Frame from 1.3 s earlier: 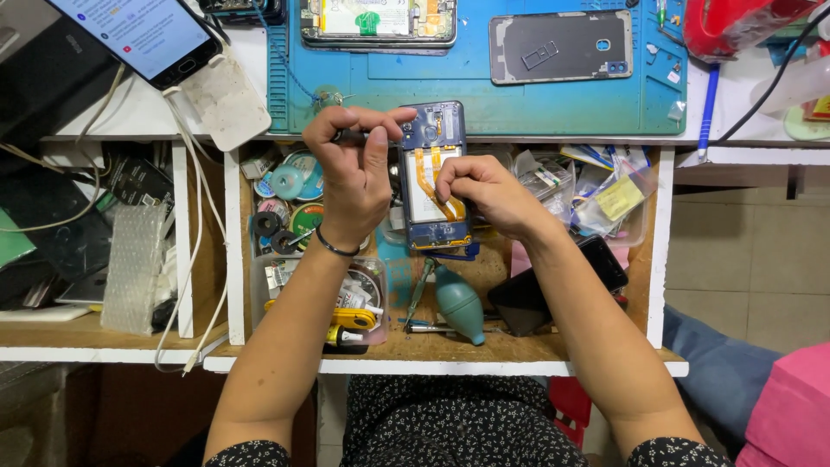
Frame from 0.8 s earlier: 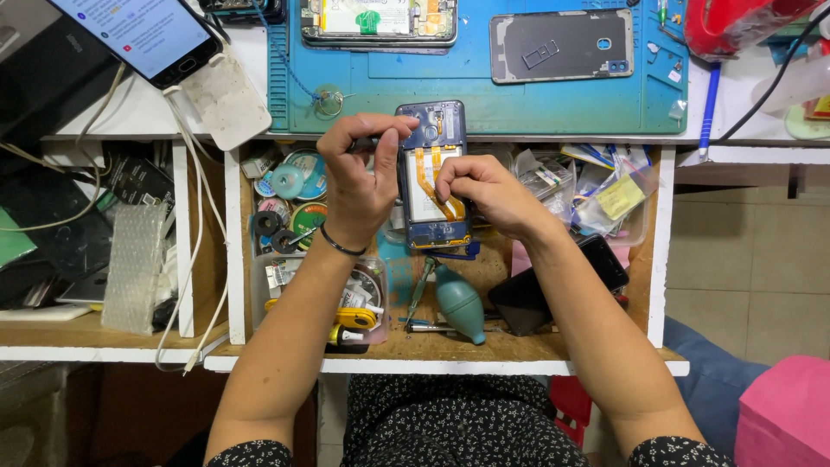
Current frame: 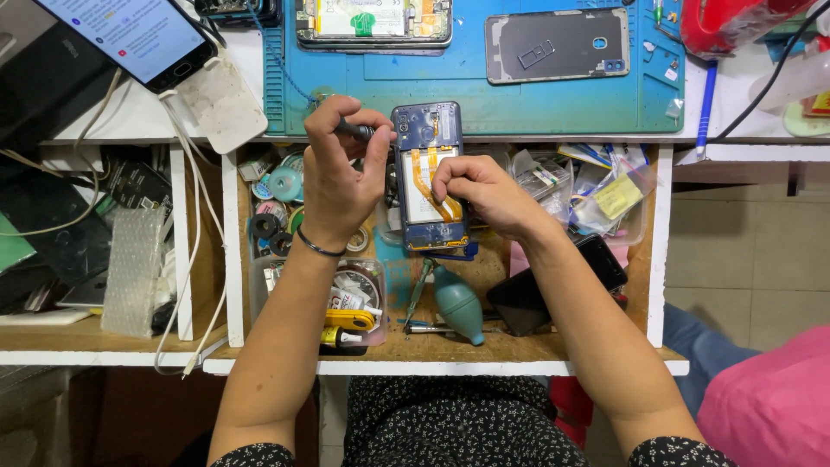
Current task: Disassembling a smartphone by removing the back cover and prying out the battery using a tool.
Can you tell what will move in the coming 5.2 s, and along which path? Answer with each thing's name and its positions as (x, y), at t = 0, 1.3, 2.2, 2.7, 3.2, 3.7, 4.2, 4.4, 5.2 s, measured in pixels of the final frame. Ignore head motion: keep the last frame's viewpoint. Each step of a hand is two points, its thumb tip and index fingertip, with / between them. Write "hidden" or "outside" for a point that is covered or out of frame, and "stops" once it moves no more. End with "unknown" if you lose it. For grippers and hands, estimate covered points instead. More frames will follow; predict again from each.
small black screwdriver: (358, 131) (372, 138) (371, 132) (361, 137) (393, 144) (393, 141) (400, 136) stops
left hand: (381, 129)/(352, 101) (397, 134)/(376, 115) (388, 138)/(376, 110) (385, 138)/(365, 112) (409, 154)/(396, 144) (395, 149)/(383, 156) (394, 155)/(388, 151) (393, 152)/(389, 148) (396, 151)/(394, 143)

